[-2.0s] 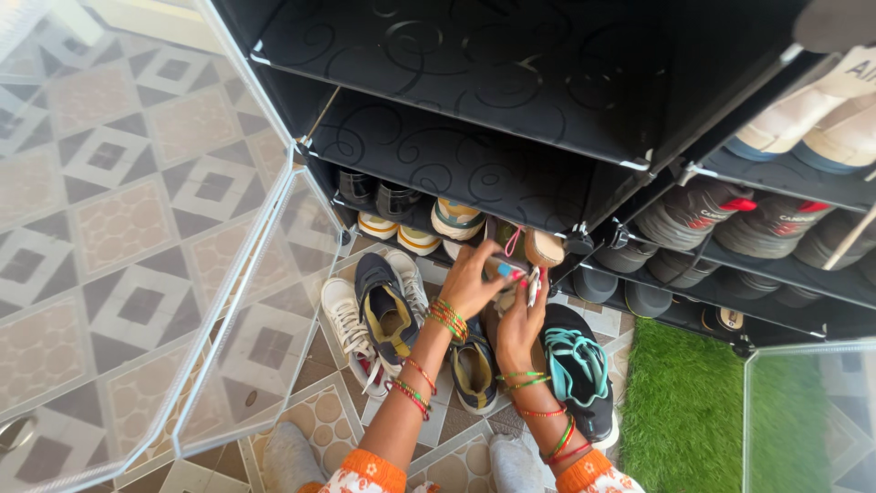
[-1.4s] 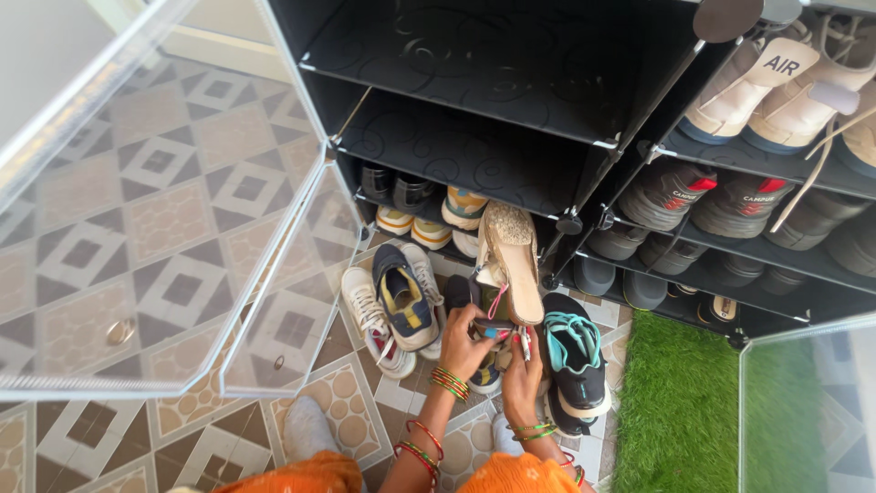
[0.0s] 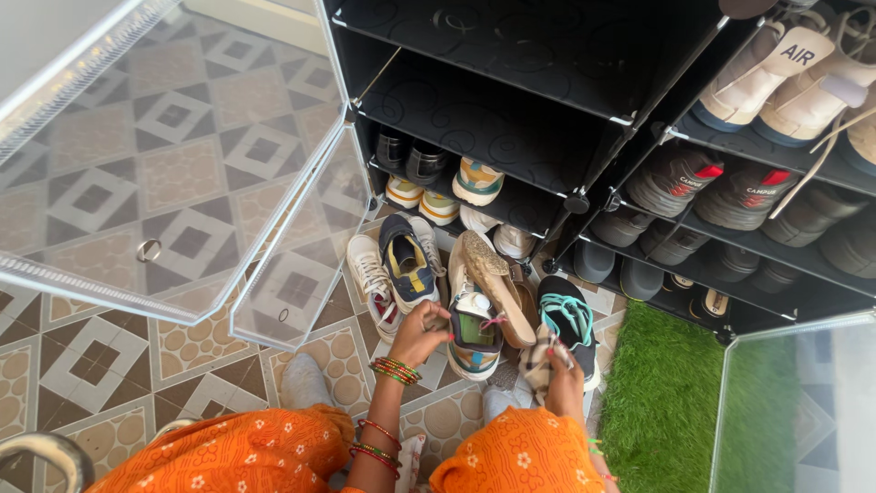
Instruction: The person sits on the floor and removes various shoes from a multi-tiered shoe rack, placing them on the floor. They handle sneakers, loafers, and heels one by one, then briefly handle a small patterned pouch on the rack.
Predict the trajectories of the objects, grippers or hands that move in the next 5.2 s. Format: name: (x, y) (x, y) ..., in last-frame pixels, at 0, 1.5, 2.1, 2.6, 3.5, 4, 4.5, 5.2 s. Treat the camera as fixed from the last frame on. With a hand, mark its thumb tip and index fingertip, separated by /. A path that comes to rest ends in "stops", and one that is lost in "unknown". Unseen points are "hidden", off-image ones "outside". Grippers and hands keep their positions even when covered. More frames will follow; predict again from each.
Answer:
white sneaker with teal and tan heel: (478, 181) (478, 181) (471, 185) (472, 184) (461, 197) (438, 217) (421, 239) (368, 277)
gold glitter sandal: hidden hidden hidden hidden (474, 178) (459, 184) (447, 196) (383, 202)
small plaid cloth pouch with red trim: (543, 359) (504, 213) (495, 204) (495, 206) (491, 207) (472, 235) (460, 259) (413, 275)
left hand: (451, 336)/(446, 317) (466, 213)/(460, 201) (461, 198)/(453, 165) (457, 186)/(458, 169) (445, 180)/(447, 181) (419, 200)/(422, 202) (398, 237)/(401, 232) (339, 275)/(343, 264)
right hand: (555, 357)/(552, 349) (510, 206)/(517, 201) (508, 189)/(511, 190) (503, 189)/(507, 188) (486, 204)/(485, 197) (465, 230)/(470, 224) (451, 256)/(460, 247) (409, 277)/(411, 266)

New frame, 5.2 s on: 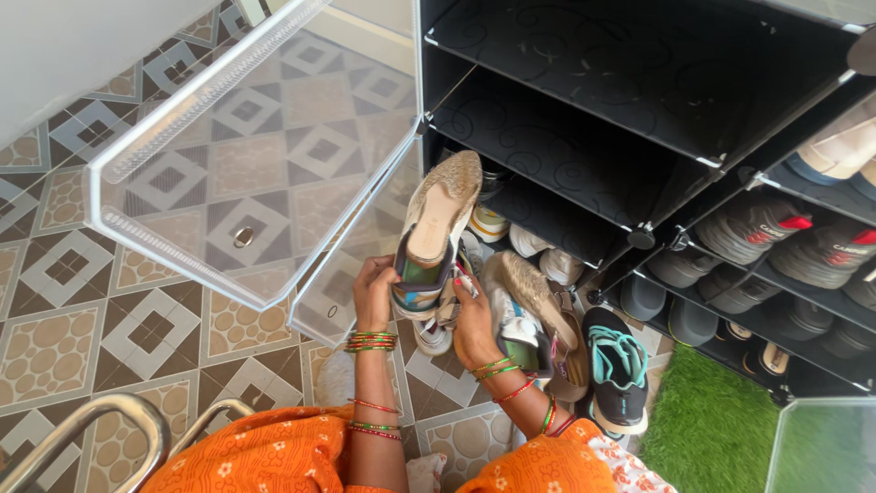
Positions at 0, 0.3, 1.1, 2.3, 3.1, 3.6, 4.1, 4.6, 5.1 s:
white sneaker with teal and tan heel: (420, 278) (403, 278) (400, 273) (407, 263) (416, 244) (404, 264) stops
gold glitter sandal: (442, 207) (423, 212) (419, 217) (405, 225) (403, 219) stops
small plaid cloth pouch with red trim: (463, 282) (440, 287) (427, 282) (428, 276) (442, 269) (471, 246) (496, 211) (499, 193) (506, 204)
left hand: (392, 273)/(396, 262) (374, 273)/(379, 262) (372, 269)/(376, 257) (366, 261)/(383, 257) (393, 252)/(371, 244) (449, 229)/(429, 212) (480, 192)/(464, 180) (478, 162)/(460, 156) (477, 165)/(472, 163)
right hand: (460, 283)/(460, 273) (436, 283)/(443, 274) (423, 277)/(433, 271) (429, 271)/(427, 264) (455, 262)/(452, 258) (483, 242)/(478, 242) (505, 208)/(499, 208) (511, 180)/(508, 179) (519, 188)/(518, 190)

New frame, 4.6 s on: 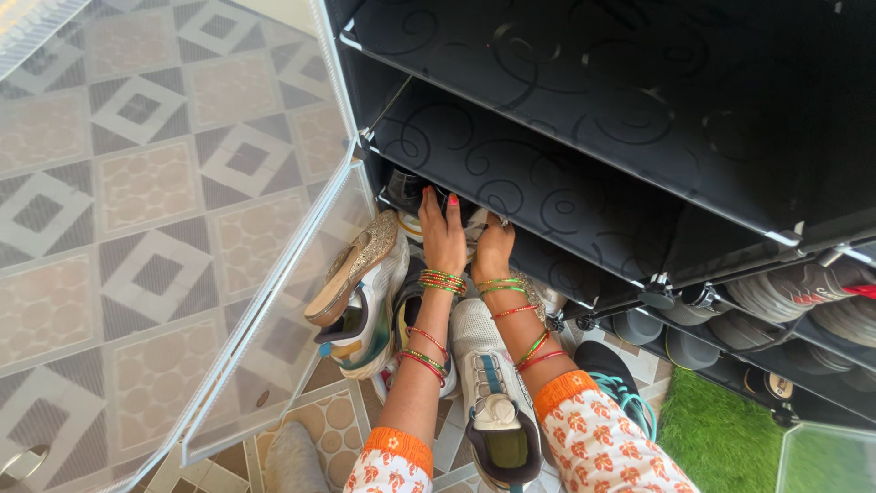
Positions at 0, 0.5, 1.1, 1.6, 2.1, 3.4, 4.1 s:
black leather dress shoe: (464, 210) (471, 220) (490, 232) (490, 251) (491, 272) (562, 378) (575, 398)
small plaid cloth pouch with red trim: (479, 225) (487, 234) (519, 253) (523, 280) (528, 300) (632, 461) (651, 478)
left hand: (451, 198)/(427, 184) (451, 198)/(444, 188) (485, 235)/(463, 225) (482, 271)/(474, 266) (487, 298)/(478, 292) (600, 472)/(545, 414) (586, 437)/(560, 442)
right hand: (493, 210)/(488, 204) (503, 215)/(500, 214) (521, 247)/(514, 235) (523, 278)/(518, 266) (530, 304)/(525, 292) (632, 453)/(622, 435) (668, 480)/(665, 450)

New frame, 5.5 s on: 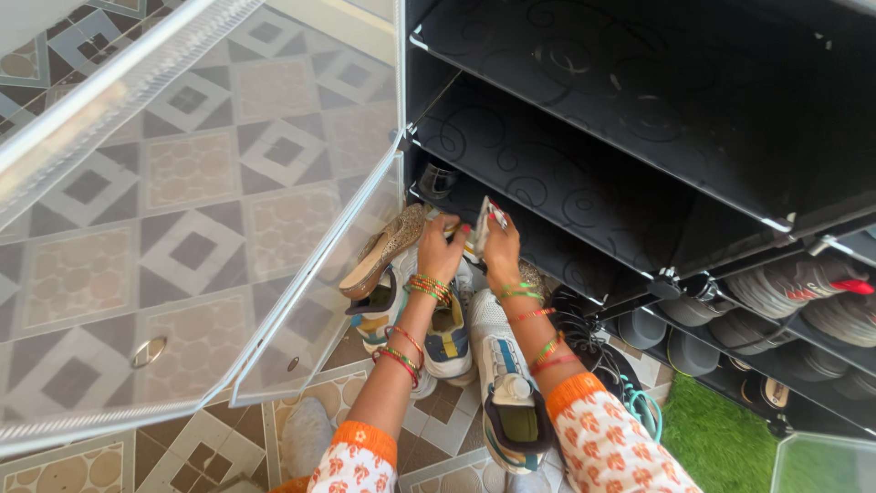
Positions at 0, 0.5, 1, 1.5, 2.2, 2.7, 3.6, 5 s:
black leather dress shoe: (437, 181) (439, 179) (442, 181) (455, 195) (478, 238) (499, 283) (517, 355) (555, 410)
small plaid cloth pouch with red trim: (483, 226) (467, 204) (474, 204) (477, 210) (500, 273) (536, 322) (574, 378) (635, 409)
left hand: (465, 228)/(454, 220) (453, 187)/(414, 157) (451, 171)/(428, 165) (457, 175)/(442, 181) (474, 256)/(460, 260) (504, 321)/(469, 309) (544, 397)/(496, 388) (623, 417)/(600, 375)
right hand: (492, 218)/(496, 213) (478, 180)/(485, 183) (489, 181)/(493, 183) (488, 187)/(488, 187) (507, 257)/(504, 255) (535, 313)/(521, 311) (569, 373)/(554, 363) (655, 390)/(626, 375)

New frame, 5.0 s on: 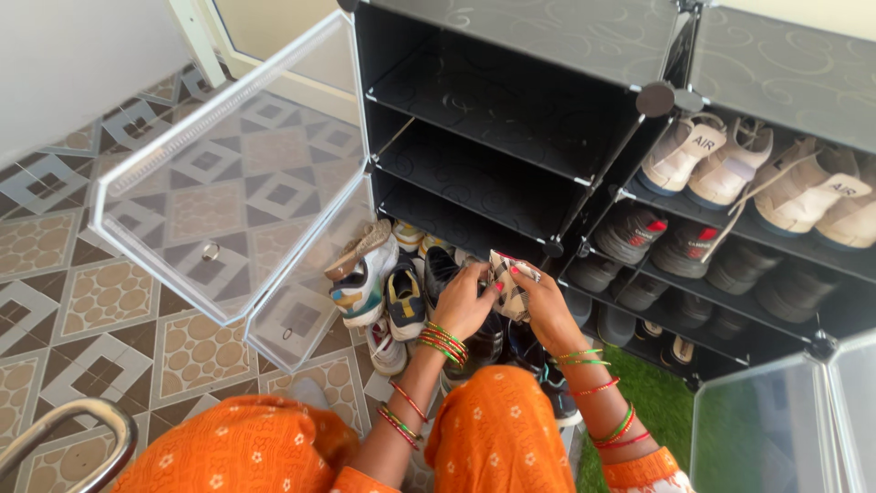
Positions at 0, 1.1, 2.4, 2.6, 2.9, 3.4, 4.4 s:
small plaid cloth pouch with red trim: (508, 283) (521, 133) (517, 154) (532, 158) (538, 151) (536, 149) (510, 145)
left hand: (498, 285)/(487, 268) (515, 129)/(515, 121) (499, 163)/(513, 144) (515, 168)/(530, 149) (524, 162)/(537, 145) (519, 161)/(531, 151) (494, 154)/(503, 148)
right hand: (515, 268)/(502, 266) (528, 145)/(522, 107) (526, 164)/(522, 148) (542, 167)/(537, 155) (551, 168)/(547, 141) (552, 162)/(545, 145) (522, 149)/(518, 132)

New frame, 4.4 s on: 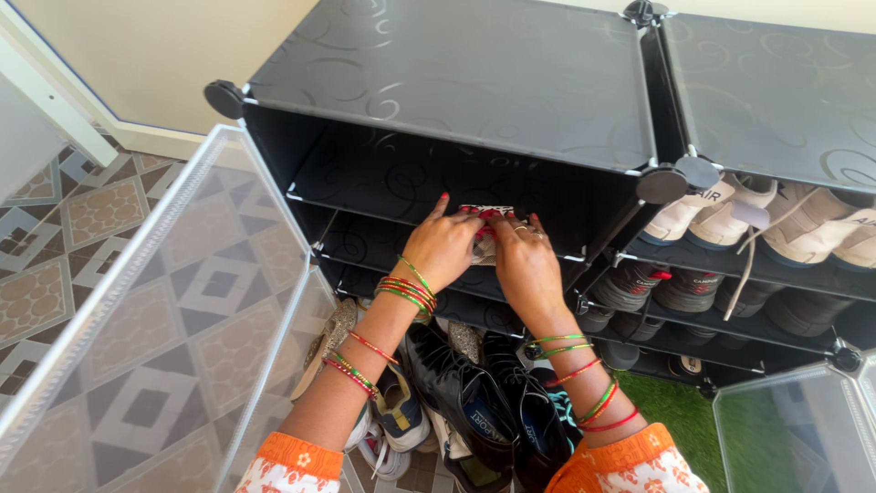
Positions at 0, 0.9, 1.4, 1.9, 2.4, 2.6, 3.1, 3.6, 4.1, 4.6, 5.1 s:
small plaid cloth pouch with red trim: (486, 227) (459, 227) (456, 223) (454, 221) (436, 216) (429, 214) (416, 208) (405, 210) (388, 206) (379, 200) (370, 202)
left hand: (469, 237)/(477, 226) (443, 233)/(452, 230) (431, 216)/(441, 213) (429, 225)/(441, 218) (421, 229)/(427, 217) (416, 227)/(420, 211) (404, 223)/(410, 204) (385, 226)/(397, 206) (365, 221)/(380, 202) (359, 214)/(369, 195) (349, 223)/(363, 202)
right hand: (503, 235)/(493, 216) (478, 236)/(468, 216) (473, 232)/(458, 211) (472, 234)/(458, 218) (454, 236)/(442, 211) (448, 232)/(435, 207) (437, 229)/(421, 204) (422, 231)/(409, 205) (406, 226)/(391, 203) (395, 216)/(380, 194) (386, 218)/(371, 196)

